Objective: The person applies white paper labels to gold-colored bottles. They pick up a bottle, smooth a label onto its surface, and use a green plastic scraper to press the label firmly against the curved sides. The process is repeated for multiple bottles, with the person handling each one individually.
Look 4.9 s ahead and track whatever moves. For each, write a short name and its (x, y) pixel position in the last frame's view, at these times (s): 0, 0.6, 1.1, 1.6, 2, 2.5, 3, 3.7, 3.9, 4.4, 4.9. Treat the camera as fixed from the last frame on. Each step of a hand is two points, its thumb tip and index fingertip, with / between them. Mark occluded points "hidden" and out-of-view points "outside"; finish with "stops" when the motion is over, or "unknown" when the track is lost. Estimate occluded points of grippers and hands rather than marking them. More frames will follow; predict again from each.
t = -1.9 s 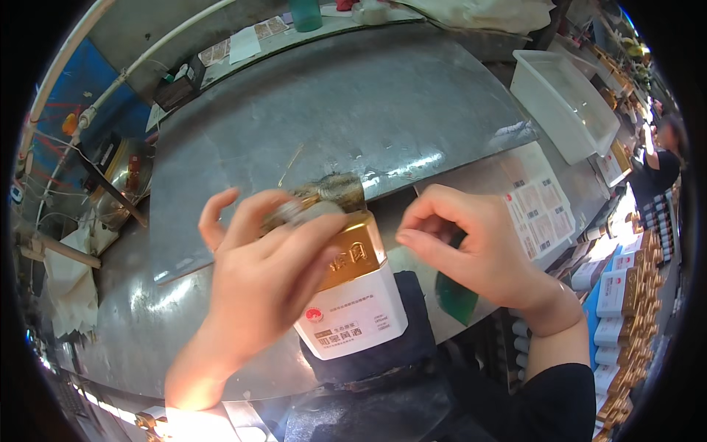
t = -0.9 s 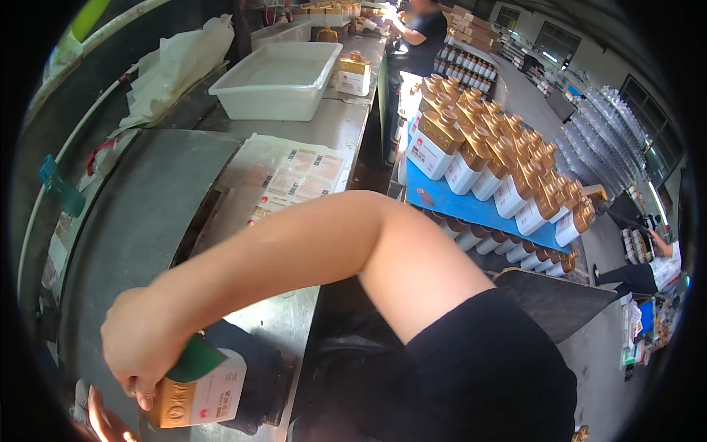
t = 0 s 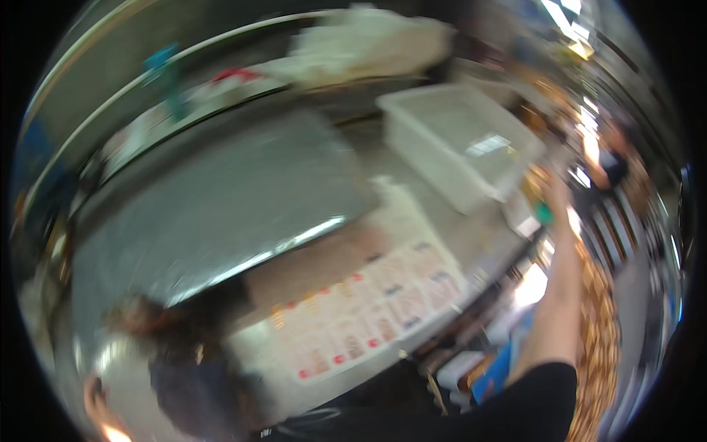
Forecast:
gold and white bottle: hidden hidden outside hidden (180, 354) (168, 350) (159, 354) (158, 352) (158, 352) (158, 352) (147, 360)
green plastic scraper: (542, 212) (497, 222) (383, 244) (343, 322) (243, 408) (310, 364) (470, 279) (408, 327) outside (213, 441) (188, 417)
label with barcode and text: hidden hidden hidden hidden hidden (391, 287) (439, 256) (356, 296) (205, 397) (128, 411) (107, 395)
left hand: (98, 366)/(96, 352) outside outside unknown
right hand: (548, 180)/(547, 168) (427, 143)/(418, 141) (328, 184)/(309, 204) (352, 302)/(331, 292) (196, 379)/(195, 331) (268, 321)/(267, 304) (448, 260)/(470, 256) (387, 286)/(384, 280) (263, 420)/(251, 407) (188, 403)/(190, 397) (160, 378)/(156, 370)

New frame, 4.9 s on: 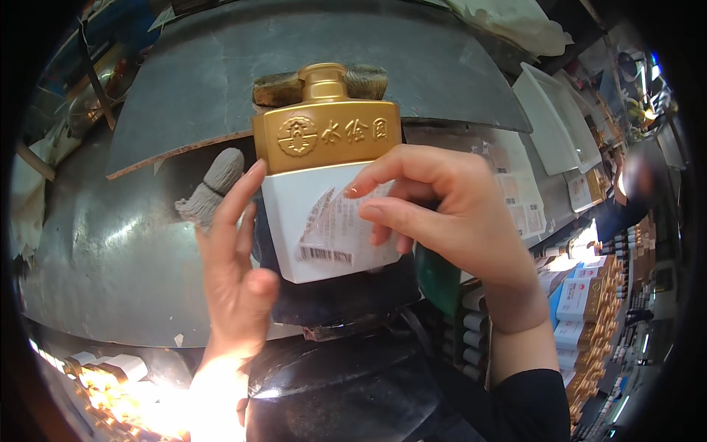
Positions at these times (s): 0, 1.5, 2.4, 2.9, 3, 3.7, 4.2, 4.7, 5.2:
green plastic scraper: (437, 276) (422, 255) (432, 255) (428, 259) (422, 260) (422, 257) (435, 272) (426, 274) (436, 266)
label with barcode and text: (337, 227) (343, 208) (340, 216) stops
left hand: (236, 293)/(237, 172) (313, 184)/(240, 114) (315, 209)/(235, 122) (289, 180)/(241, 121) (285, 183)/(244, 125) (317, 175)/(248, 105) (300, 197)/(231, 122) (341, 256)/(247, 137) (333, 262)/(241, 141)
right hand: (372, 213)/(357, 198) (364, 189)/(391, 117) (372, 206)/(394, 122) (372, 177)/(389, 124) (372, 186)/(388, 128) (365, 180)/(387, 125) (371, 216)/(391, 132) (366, 234)/(391, 124) (378, 214)/(387, 136)

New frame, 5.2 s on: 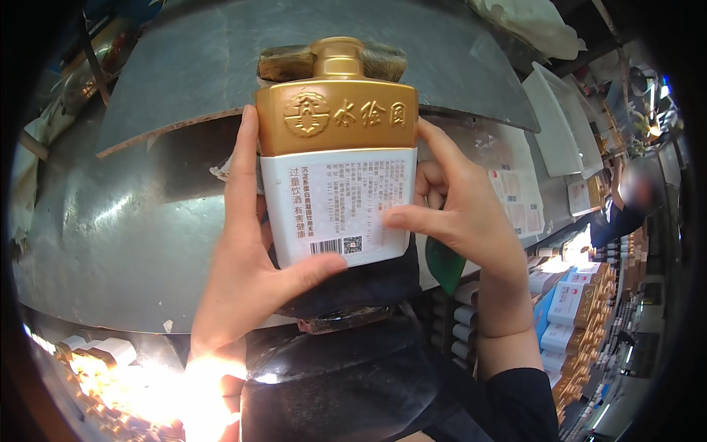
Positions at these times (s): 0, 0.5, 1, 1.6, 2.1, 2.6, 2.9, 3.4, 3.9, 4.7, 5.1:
gold and white bottle: (338, 166) (347, 165) (344, 163) (331, 163) (360, 167) (329, 173) (334, 170) (334, 170) (334, 170) (334, 170) (340, 168)
green plastic scraper: (444, 263) (320, 217) (398, 232) (305, 290) (459, 116) (518, 212) (525, 213) (495, 211) (496, 170) (518, 250) (420, 268)
label with barcode and text: (346, 207) (352, 186) (352, 186) (352, 186) hidden hidden hidden hidden hidden hidden hidden
label with red logo: hidden hidden hidden hidden hidden (482, 189) (498, 189) (481, 161) (468, 149) (472, 186) (352, 210)
left hand: (340, 253)/(248, 117) (256, 220)/(224, 137) (216, 192)/(231, 155) (272, 254)/(206, 158) (335, 277)/(358, 235) (282, 265)/(300, 204) (165, 235)/(141, 181) (152, 212)/(144, 179) (146, 226)/(139, 182) (331, 276)/(292, 201) (329, 220)/(247, 127)
right hand: (389, 205)/(402, 124) (339, 272)/(316, 268) (439, 231)/(426, 223) (344, 257)/(320, 226) (369, 53)/(351, 42) (499, 178)/(493, 175) (515, 178)/(507, 170) (496, 178)/(485, 169) (484, 142)/(481, 134) (496, 191)/(489, 183) (391, 191)/(403, 167)

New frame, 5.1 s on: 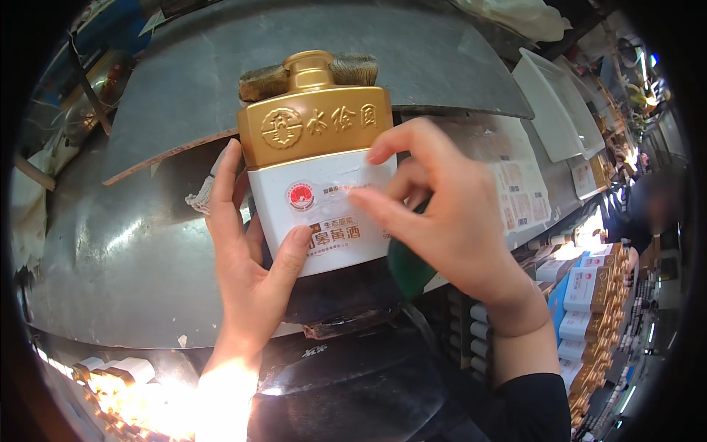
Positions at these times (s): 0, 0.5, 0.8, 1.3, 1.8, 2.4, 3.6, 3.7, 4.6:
green plastic scraper: (409, 265) (416, 264) (413, 263) (464, 203) (402, 280) (399, 278) (399, 276) (400, 276) (398, 270)
left hand: (311, 228)/(231, 150) (288, 182)/(225, 119) (295, 192)/(229, 121) (292, 224)/(313, 174) (302, 227)/(326, 181) (303, 229)/(328, 183) (300, 225)/(327, 180) stops
right hand: (371, 193)/(379, 168) (366, 187)/(392, 136) (365, 181)/(386, 129) (464, 140)/(434, 138) (408, 265)/(419, 250) (405, 263)/(415, 250) (404, 264)/(415, 251) (404, 263)/(415, 250) (399, 260)/(412, 249)

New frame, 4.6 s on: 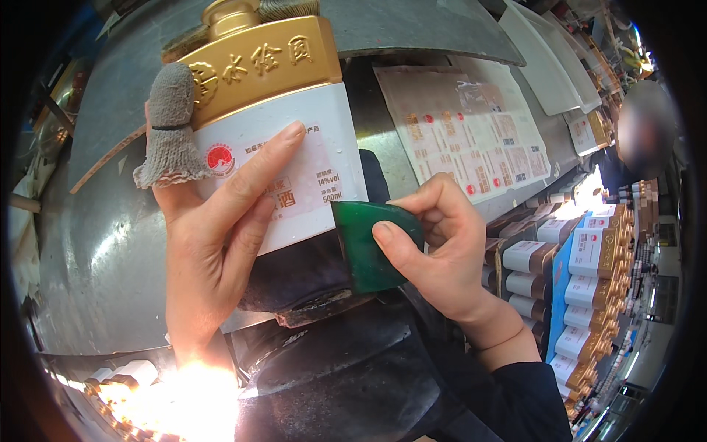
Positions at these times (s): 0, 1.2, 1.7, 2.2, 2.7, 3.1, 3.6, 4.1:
gold and white bottle: (266, 129) (259, 131) (255, 131) (259, 135) (250, 135) (258, 135) (258, 132) (264, 127)
green plastic scraper: (376, 243) (408, 231) (398, 231) (398, 233) (434, 96) (269, 318) (357, 278) (201, 300)
label with red logo: (276, 173) (273, 181) (271, 181) (275, 180) (269, 181) (262, 189) stops
left hand: (247, 199)/(277, 142) (245, 217)/(165, 136) (247, 220)/(165, 136) (257, 219)/(171, 131) (262, 220)/(182, 129) (154, 243)/(168, 154) (157, 212)/(170, 154) (132, 233)/(140, 183)
right hand: (375, 230)/(392, 215) (333, 174)/(383, 168) (324, 176)/(379, 167) (330, 177)/(383, 165) (438, 85)/(423, 38) (300, 307)/(285, 307) (396, 277)/(388, 298) (233, 269)/(208, 242)

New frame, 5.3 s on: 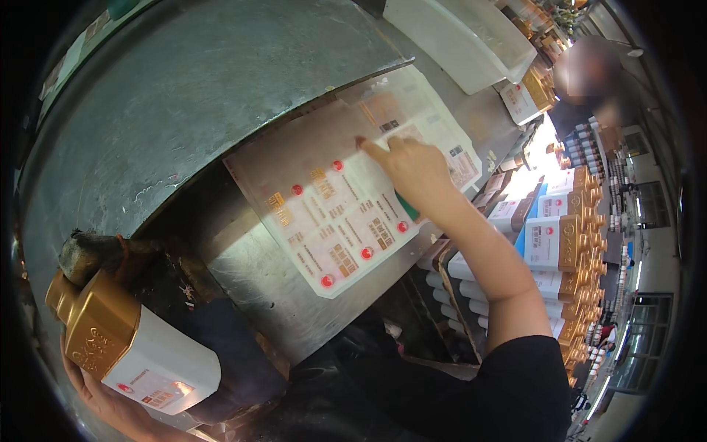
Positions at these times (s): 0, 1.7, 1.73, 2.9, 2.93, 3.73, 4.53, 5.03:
green plastic scraper: (408, 206) hidden hidden (144, 354) (144, 353) (146, 345) (114, 301) (119, 298)
small clear and gold label: (362, 149) (231, 433) (235, 438) (73, 316) (72, 314) (76, 308) stops
left hand: (77, 360)/(64, 336) (222, 427)/(242, 408) (225, 429)/(238, 414) (74, 321)/(68, 320) (73, 320)/(69, 319) (79, 316)/(70, 313) (47, 323)/(32, 299) (70, 335)/(66, 322)
right hand: (390, 159)/(369, 142) (261, 425)/(252, 437) (261, 426)/(253, 440) (85, 303)/(89, 293) (85, 300)/(90, 290) (90, 289)/(98, 281) (74, 265)/(59, 246) (82, 286)/(69, 264)

